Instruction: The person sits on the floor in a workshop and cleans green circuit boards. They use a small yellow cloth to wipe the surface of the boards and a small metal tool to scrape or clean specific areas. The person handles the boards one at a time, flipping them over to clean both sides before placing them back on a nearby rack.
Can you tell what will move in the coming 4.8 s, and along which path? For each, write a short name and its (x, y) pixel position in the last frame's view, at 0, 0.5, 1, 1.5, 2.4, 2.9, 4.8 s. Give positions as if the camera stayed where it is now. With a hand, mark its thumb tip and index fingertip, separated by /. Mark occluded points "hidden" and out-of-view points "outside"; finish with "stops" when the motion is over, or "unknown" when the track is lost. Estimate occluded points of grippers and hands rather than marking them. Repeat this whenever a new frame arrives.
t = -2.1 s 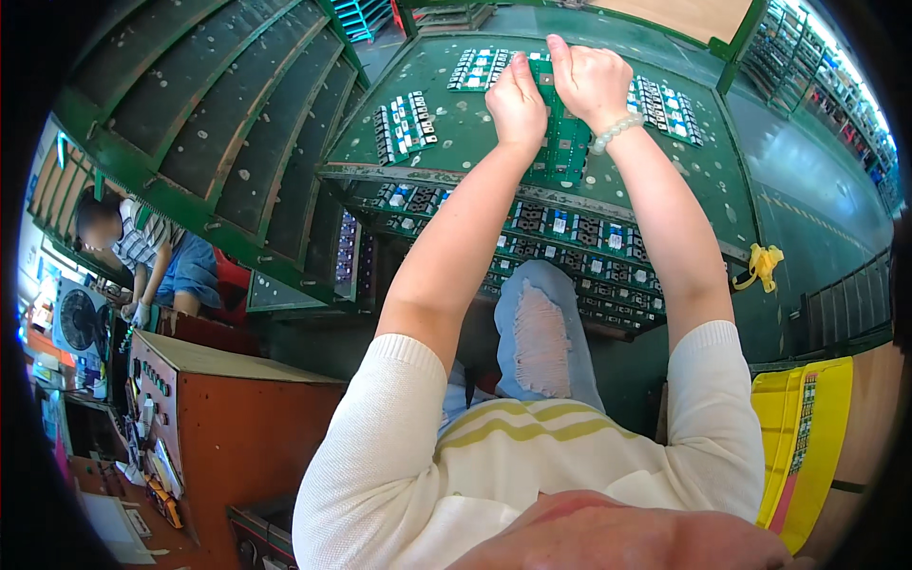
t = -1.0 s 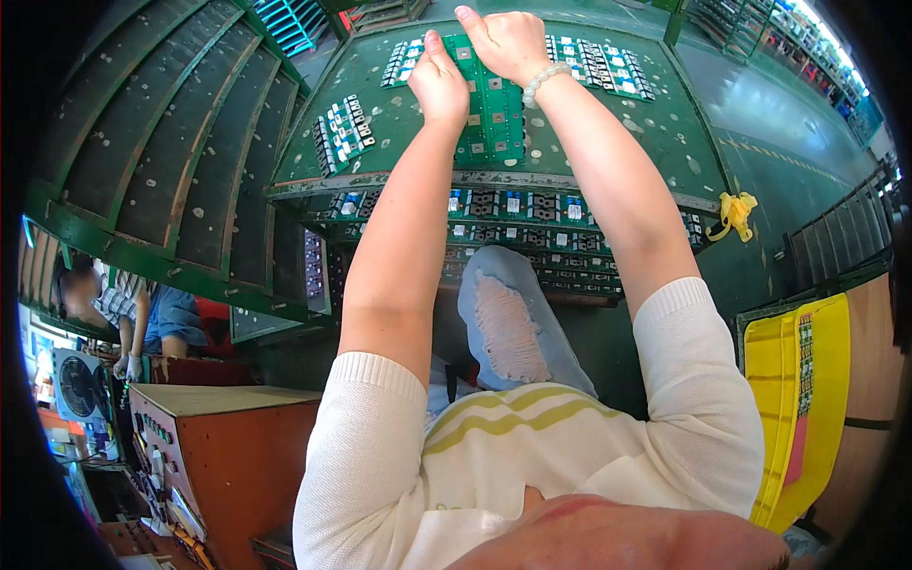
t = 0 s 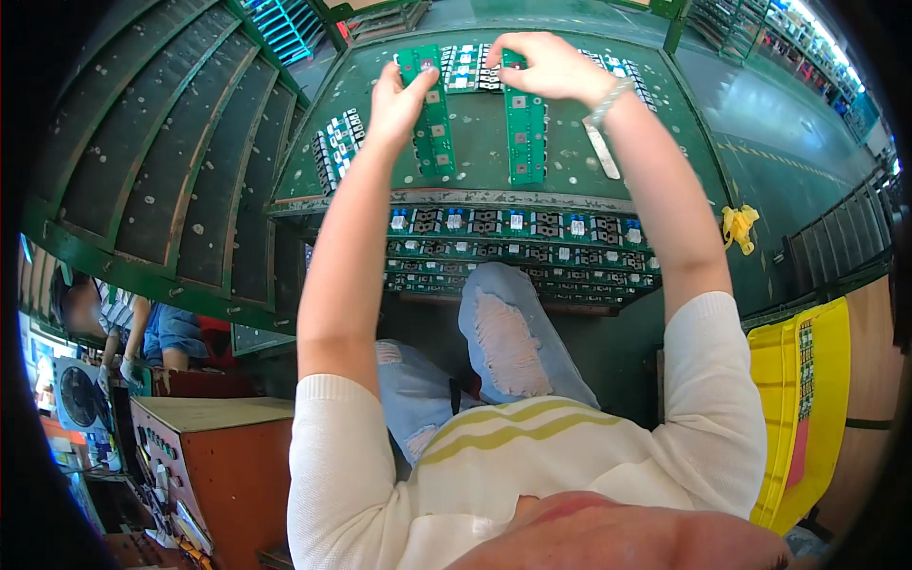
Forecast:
narrow green circuit board: (428, 111) (413, 132) (408, 144) (393, 144) (401, 144) stops
narrow green circuit board: (524, 121) (467, 127) (469, 151) (427, 134) stops
wide green circuit board panel: (470, 68) (470, 68) (470, 68) (470, 68) (470, 68) (478, 65) (297, 367)
small metal scraper blade: (601, 148) (601, 148) (601, 148) (601, 148) (601, 148) (601, 148) (388, 381)
long yellow tape strips: hidden hidden hidden hidden hidden (510, 68) (308, 342)
left hand: (429, 68)/(425, 69) (408, 155)/(416, 141) (421, 175)/(398, 132) (408, 175)/(385, 138) (417, 174)/(404, 142) (419, 171)/(394, 136) (258, 403)/(282, 324)
right hand: (499, 77)/(497, 63) (503, 138)/(485, 124) (496, 189)/(492, 140) (437, 173)/(446, 145) (486, 82)/(490, 73) (510, 3)/(523, 15) (413, 391)/(401, 365)

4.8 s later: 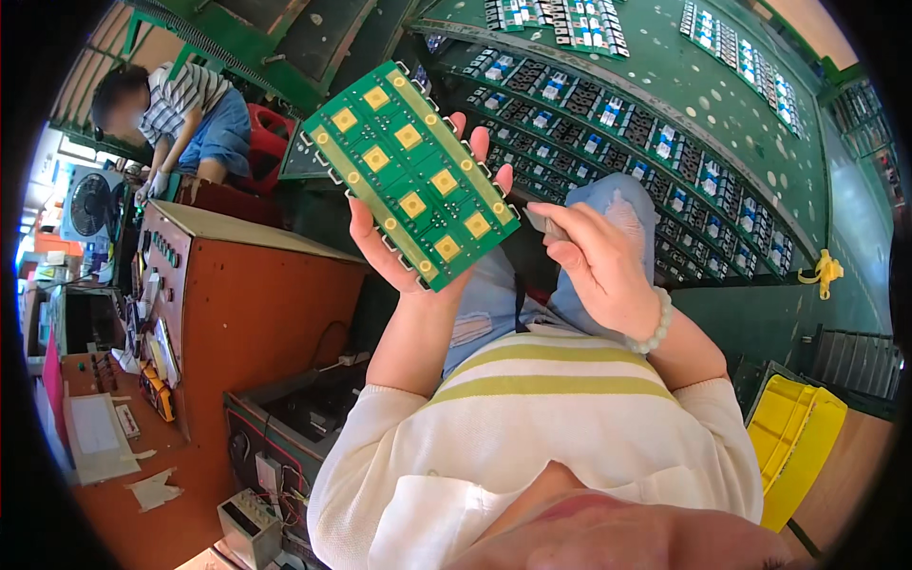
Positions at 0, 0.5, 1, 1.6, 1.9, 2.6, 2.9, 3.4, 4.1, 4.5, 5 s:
wide green circuit board panel: (410, 174) (399, 193) (434, 194) (456, 181) (463, 183) (435, 182) (437, 184) (449, 186) (489, 209) (494, 195) (507, 186)
small metal scraper blade: (544, 224) (528, 249) (582, 217) (551, 217) (531, 217) (472, 283) (474, 279) (482, 269) (754, 178) (700, 202) (623, 235)
long yellow tape strips: (450, 145) (441, 162) (534, 199) (542, 189) (437, 180) (436, 268) (438, 260) (455, 245) (708, 91) (840, 273) hidden
left hand: (345, 196)/(418, 117) (334, 227)/(406, 133) (372, 220)/(463, 136) (407, 181)/(477, 133) (418, 185)/(482, 149) (381, 192)/(447, 143) (385, 191)/(451, 145) (412, 186)/(470, 151) (483, 208)/(524, 182) (484, 184)/(529, 173) (474, 170)/(541, 157)
right hand: (548, 251)/(543, 218) (533, 268)/(530, 221) (588, 228)/(564, 194) (615, 223)/(611, 175) (514, 243)/(488, 199) (484, 300)/(450, 270) (486, 294)/(458, 268) (496, 278)/(476, 256) (770, 160)/(759, 119) (828, 286)/(836, 276) (809, 260)/(824, 241)

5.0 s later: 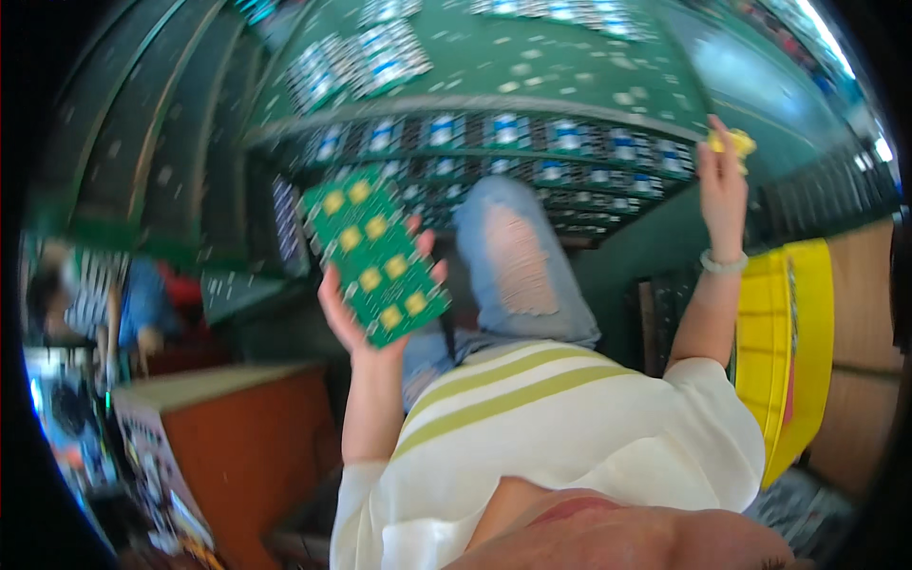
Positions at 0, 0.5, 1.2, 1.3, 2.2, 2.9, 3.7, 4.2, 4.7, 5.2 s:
wide green circuit board panel: (373, 254) (314, 281) (320, 287) (320, 289) (312, 295) (309, 296) (320, 295) (350, 292) (350, 291) (359, 290)
small metal scraper blade: (469, 253) (422, 318) (409, 340) (411, 336) (435, 293) (415, 296) (395, 300) hidden hidden hidden
small yellow tape squares: hidden (387, 308) (378, 333) (379, 336) (393, 285) (348, 317) (367, 286) (352, 250) (354, 254) (346, 272)
left hand: (325, 266)/(382, 216) (269, 312)/(317, 220) (276, 316)/(323, 228) (276, 318)/(322, 229) (282, 322)/(311, 234) (290, 335)/(321, 236) (287, 331)/(331, 234) (309, 330)/(362, 246) (311, 328)/(370, 241) (320, 333)/(381, 256)
right hand: (699, 148)/(706, 120) (445, 323)/(403, 300) (435, 336)/(392, 331) (434, 347)/(387, 341) (437, 316)/(397, 301) (406, 327)/(365, 318) (419, 308)/(385, 290) (406, 273)/(375, 255) (405, 278)/(376, 258) (412, 281)/(369, 265)

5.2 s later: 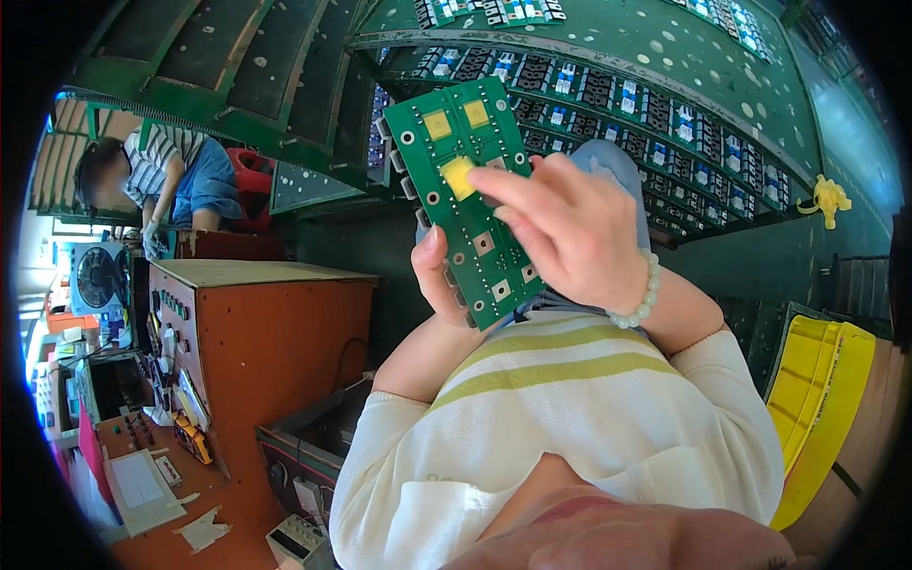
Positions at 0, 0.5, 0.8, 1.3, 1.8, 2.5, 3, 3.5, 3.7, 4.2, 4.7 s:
wide green circuit board panel: (462, 202) (461, 205) (482, 203) (477, 205) (495, 204) (479, 193) (491, 199) (495, 202) (494, 202) (506, 200) (519, 182)
small yellow tape squares: (459, 177) (458, 190) (547, 129) (447, 127) (503, 76) (464, 173) (519, 89) (509, 116) (505, 119) (532, 101) (845, 194)
left hand: (407, 233)/(492, 176) (420, 233)/(502, 188) (434, 230)/(517, 171) (425, 225)/(505, 175) (441, 212)/(523, 175) (414, 213)/(490, 166) (437, 208)/(523, 165) (442, 218)/(527, 175) (429, 218)/(512, 168) (463, 215)/(532, 169) (470, 184)/(537, 146)
right hand: (523, 208)/(489, 176) (517, 209)/(479, 185) (560, 174)/(545, 134) (509, 167)/(473, 131) (533, 137)/(518, 101) (516, 209)/(482, 177) (558, 140)/(542, 105) (554, 164)/(529, 127) (547, 163)/(525, 127) (577, 135)/(568, 105) (833, 212)/(841, 201)

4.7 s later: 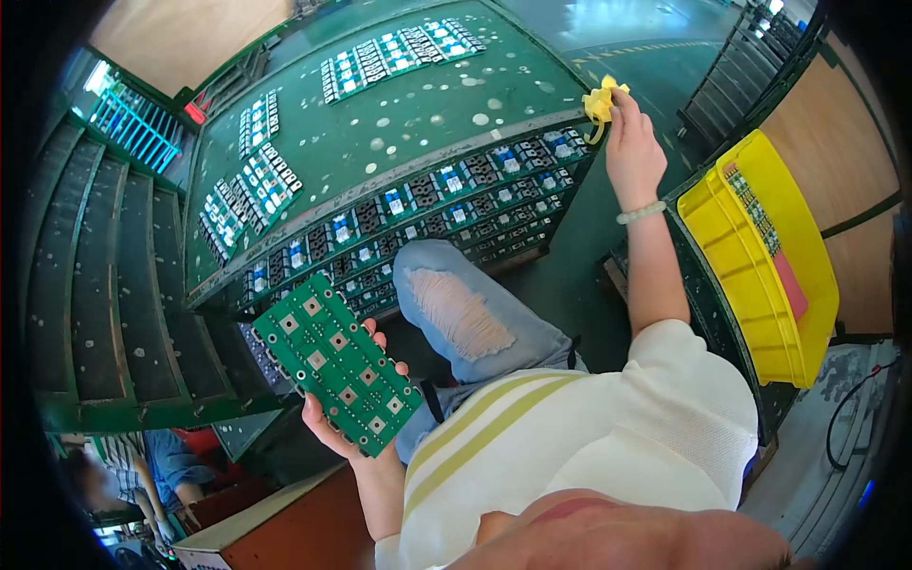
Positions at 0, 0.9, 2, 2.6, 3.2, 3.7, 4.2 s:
wide green circuit board panel: (336, 365) (355, 360) (359, 358) (329, 386) (315, 402) stops
small metal scraper blade: hidden (637, 118) (626, 87) (560, 118) (444, 332) (494, 385) (534, 402)
left hand: (304, 395)/(333, 325) (322, 388)/(359, 320) (326, 386)/(365, 319) (290, 425)/(328, 333) (284, 449)/(312, 355) (280, 448)/(308, 349) (283, 446)/(313, 346)
right hand: (611, 115)/(613, 96) (617, 117)/(612, 110) (595, 92)/(611, 76) (534, 119)/(530, 109) (465, 304)/(489, 329) (557, 380)/(476, 460) (597, 387)/(500, 470)

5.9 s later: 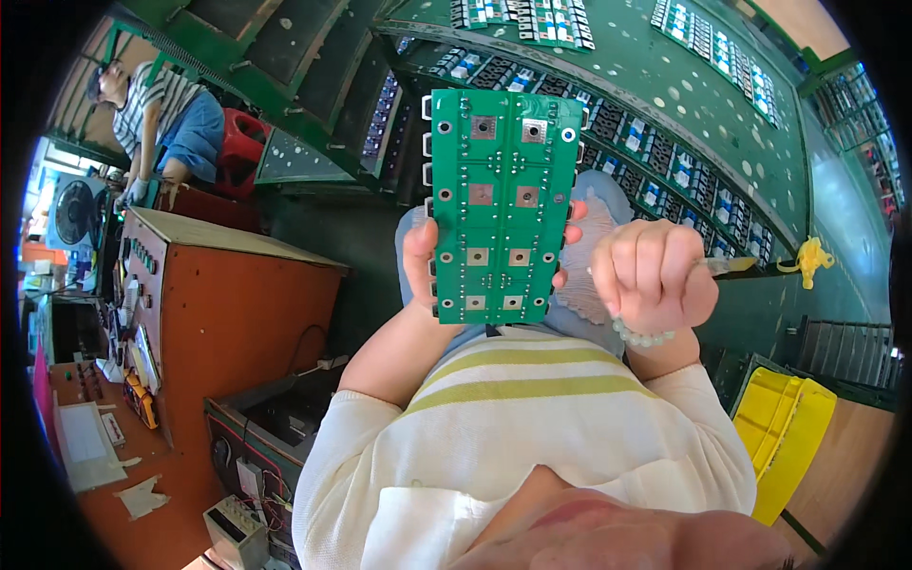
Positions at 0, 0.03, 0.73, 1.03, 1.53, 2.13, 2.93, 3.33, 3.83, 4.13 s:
wide green circuit board panel: (503, 207) (501, 205) (474, 203) (469, 202) (472, 203) (468, 202) (473, 208) (473, 208) (457, 199) (447, 198)
small metal scraper blade: (717, 266) (714, 262) (641, 272) (633, 275) (593, 229) (493, 234) (496, 234) (549, 225) (583, 236) (572, 246)
left hand: (419, 216)/(546, 173) (417, 214)/(544, 172) (398, 215)/(516, 170) (390, 206)/(512, 166) (399, 202)/(511, 165) (392, 215)/(480, 178) (399, 214)/(489, 180) (384, 199)/(507, 164) (363, 190)/(495, 146) (356, 192)/(484, 145)
right hand: (708, 275)/(679, 294) (694, 267)/(672, 289) (590, 260)/(603, 281) (585, 259)/(593, 282) (569, 231)/(580, 196) (486, 247)/(499, 220) (492, 247)/(505, 225) (536, 243)/(554, 210) (588, 242)/(584, 222) (577, 252)/(571, 231)

